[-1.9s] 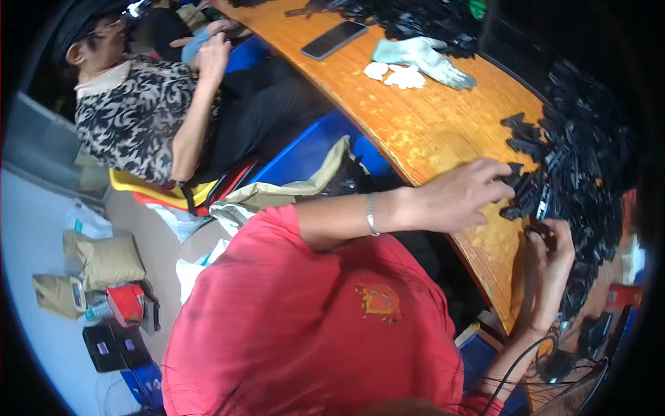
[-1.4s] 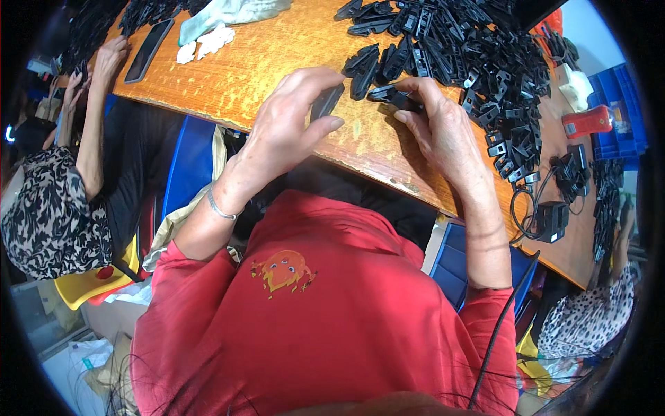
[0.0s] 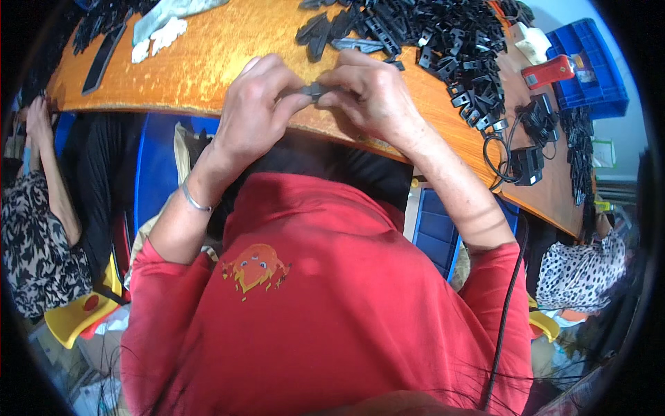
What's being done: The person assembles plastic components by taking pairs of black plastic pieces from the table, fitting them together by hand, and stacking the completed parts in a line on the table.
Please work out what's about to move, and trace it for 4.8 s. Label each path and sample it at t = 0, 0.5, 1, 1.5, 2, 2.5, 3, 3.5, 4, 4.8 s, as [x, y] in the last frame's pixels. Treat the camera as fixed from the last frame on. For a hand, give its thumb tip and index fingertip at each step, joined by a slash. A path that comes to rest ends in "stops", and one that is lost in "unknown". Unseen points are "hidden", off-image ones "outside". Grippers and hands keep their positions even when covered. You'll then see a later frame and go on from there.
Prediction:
long black plastic clip body: [318, 42] [318, 42] [315, 55] [312, 69] [313, 83] [311, 86] hidden hidden hidden hidden
short black plastic clip lever: hidden [388, 67] [399, 75] [406, 87] [387, 91] [342, 82] hidden hidden hidden hidden
long black plastic clip body: [356, 45] [356, 45] [356, 45] [356, 45] [356, 45] [356, 45] [356, 45] [383, 52] [331, 64] [324, 89]
short black plastic clip lever: hidden hidden hidden hidden hidden hidden hidden [416, 52] [403, 64] [376, 88]
left hand: [300, 100]/[295, 94] [246, 73]/[261, 55] [315, 54]/[323, 44] [307, 73]/[310, 40] [292, 90]/[291, 74] [297, 90]/[293, 81] [206, 106]/[214, 90] [361, 59]/[361, 49] [336, 69]/[337, 44] [306, 97]/[303, 81]
right hand: [324, 100]/[324, 83] [397, 74]/[395, 66] [399, 78]/[395, 66] [402, 90]/[406, 79] [389, 100]/[392, 84] [346, 89]/[346, 72] [367, 89]/[371, 78] [409, 59]/[420, 55] [382, 88]/[399, 86] [374, 102]/[373, 84]

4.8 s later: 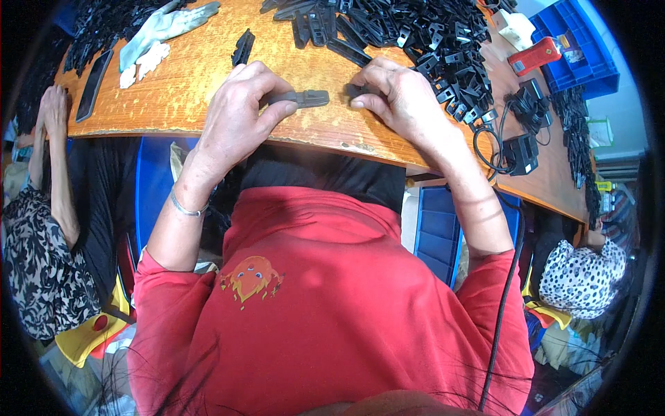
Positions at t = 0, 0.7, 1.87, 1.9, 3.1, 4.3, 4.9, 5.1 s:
long black plastic clip body: [303, 99] [274, 108] hidden hidden hidden hidden hidden hidden
short black plastic clip lever: [356, 92] [291, 107] hidden hidden hidden hidden hidden hidden
long black plastic clip body: hidden hidden [341, 89] [339, 90] [184, 167] hidden hidden hidden
short black plastic clip lever: hidden hidden hidden hidden [417, 61] [356, 88] [336, 79] [310, 75]
left hand: [286, 108]/[282, 93] [267, 116]/[260, 109] [328, 102]/[326, 87] [326, 104]/[324, 88] [172, 107]/[174, 92] [292, 74]/[299, 59] [294, 96]/[290, 84] [293, 88]/[289, 77]
right hand: [355, 106]/[353, 87] [295, 121]/[298, 106] [396, 103]/[400, 91] [397, 103]/[401, 92] [426, 71]/[418, 57] [358, 98]/[361, 83] [337, 89]/[338, 73] [314, 82]/[312, 67]

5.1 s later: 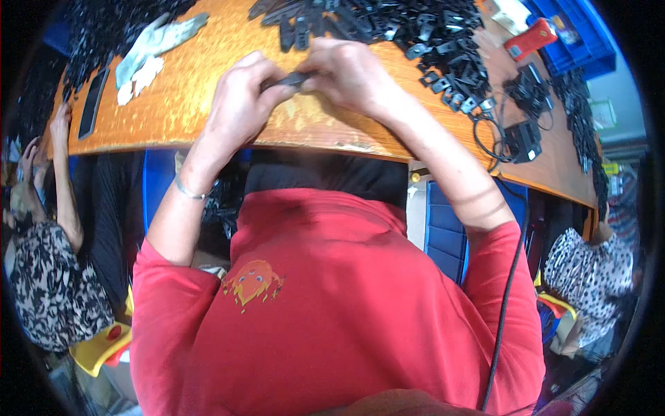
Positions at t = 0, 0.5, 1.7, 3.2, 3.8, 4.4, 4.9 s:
short black plastic clip lever: hidden [406, 51] [315, 78] hidden hidden hidden hidden
long black plastic clip body: hidden hidden [289, 34] [293, 39] [307, 82] [297, 72] [174, 174]
short black plastic clip lever: hidden hidden hidden [387, 54] [343, 78] [311, 69] hidden
left hand: [285, 91]/[280, 81] [205, 90]/[211, 73] [273, 93]/[270, 78] [301, 51]/[288, 36] [295, 89]/[296, 69] [296, 81]/[289, 71] [165, 120]/[170, 107]
right hand: [306, 84]/[302, 70] [416, 56]/[407, 45] [323, 90]/[323, 71] [389, 60]/[385, 46] [339, 93]/[340, 69] [311, 79]/[313, 66] [444, 92]/[440, 79]

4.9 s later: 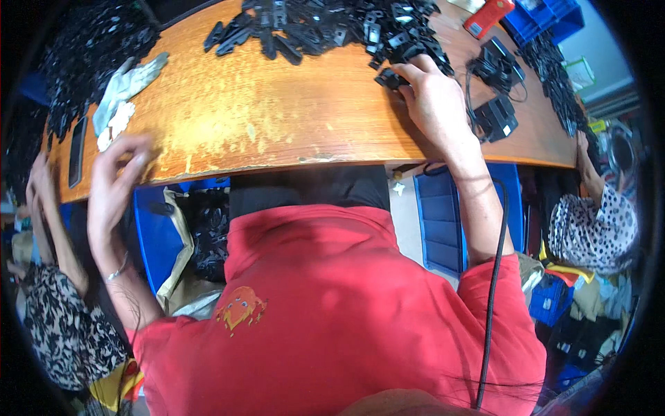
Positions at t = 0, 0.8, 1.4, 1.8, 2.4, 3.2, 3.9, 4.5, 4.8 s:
long black plastic clip body: hidden [272, 54] [272, 63] [264, 81] [268, 96] hidden hidden hidden hidden
short black plastic clip lever: [391, 79] [305, 78] [310, 80] [318, 85] [288, 86] hidden hidden hidden hidden
long black plastic clip body: [288, 50] [288, 50] [288, 50] [288, 50] [288, 50] [288, 50] [278, 69] [266, 91] [269, 91]
short black plastic clip lever: hidden hidden hidden hidden hidden [337, 61] [318, 82] [294, 83] [289, 83]
left hand: [144, 159]/[148, 146] [264, 56]/[265, 43] [262, 59]/[260, 52] [259, 68]/[257, 65] [258, 103]/[254, 93] [166, 125]/[174, 109] [274, 71]/[262, 64] [262, 101]/[255, 86] [262, 97]/[255, 88]
right hand: [404, 86]/[397, 74] [320, 84]/[315, 71] [320, 84]/[311, 72] [325, 90]/[319, 77] [294, 91]/[293, 76] [342, 66]/[341, 55] [326, 76]/[330, 74] [302, 92]/[301, 76] [296, 85]/[291, 69]

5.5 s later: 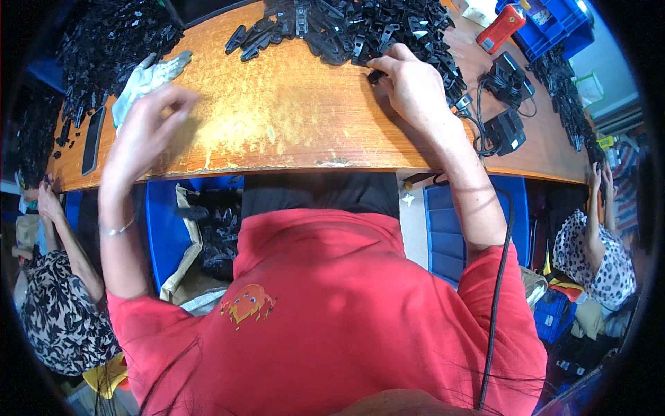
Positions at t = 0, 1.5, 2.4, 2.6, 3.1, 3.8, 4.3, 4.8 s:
long black plastic clip body: hidden [298, 106] [286, 104] [258, 130] hidden hidden hidden hidden
short black plastic clip lever: [376, 76] [350, 100] [301, 100] [271, 128] hidden hidden hidden hidden
long black plastic clip body: hidden [301, 69] [301, 69] [301, 69] [295, 73] [317, 93] [319, 94] [327, 94]
left hand: [188, 120]/[196, 105] [283, 102]/[289, 95] [283, 110]/[278, 100] [242, 141]/[239, 131] [279, 77]/[286, 60] [310, 107]/[300, 95] [310, 101]/[300, 92] [314, 102]/[302, 93]
right hand: [373, 80]/[369, 69] [354, 109]/[357, 94] [308, 106]/[305, 91] [282, 134]/[281, 123] [342, 66]/[340, 61] [356, 90]/[354, 77] [369, 93]/[368, 81] [354, 95]/[353, 82]

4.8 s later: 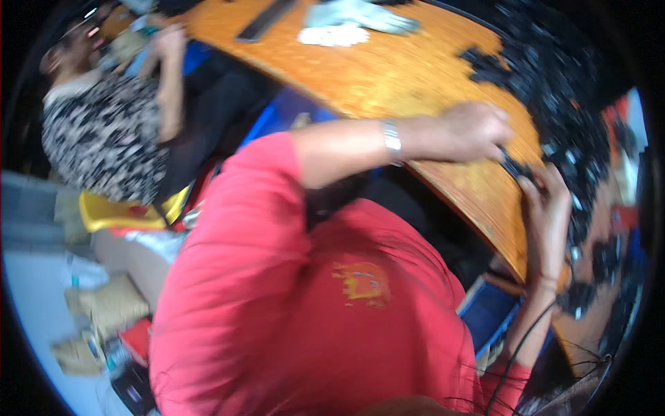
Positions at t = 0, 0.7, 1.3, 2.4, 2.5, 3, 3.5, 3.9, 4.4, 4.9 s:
long black plastic clip body: [511, 165] [501, 155] hidden hidden hidden hidden hidden hidden hidden hidden
short black plastic clip lever: [527, 174] [509, 159] hidden hidden hidden hidden hidden hidden hidden hidden
long black plastic clip body: hidden hidden hidden [471, 100] [475, 111] [476, 137] [438, 132] [331, 163] hidden hidden
short black plastic clip lever: hidden hidden [547, 159] [516, 170] [518, 160] [496, 146] [455, 144] hidden hidden hidden
long black plastic clip body: hidden hidden hidden hidden hidden hidden hidden hidden [487, 69] [497, 110]
short black plastic clip lever: hidden hidden hidden hidden hidden hidden [540, 187] [541, 182] [533, 186] [525, 190]
left hand: [496, 161]/[493, 145] [494, 151]/[492, 139] [415, 81]/[419, 71] [464, 89]/[481, 89] [468, 98]/[480, 96] [465, 130]/[468, 120] [424, 127]/[427, 118] [439, 68]/[444, 56] [479, 73]/[479, 64] [477, 116]/[486, 110]
right hand: [524, 182]/[530, 172] [507, 168]/[513, 157] [543, 167]/[549, 155] [523, 181]/[523, 177] [519, 172]/[524, 169] [497, 156]/[504, 144] [461, 156]/[468, 146] [526, 182]/[540, 180] [532, 193]/[535, 191] [531, 200]/[533, 196]

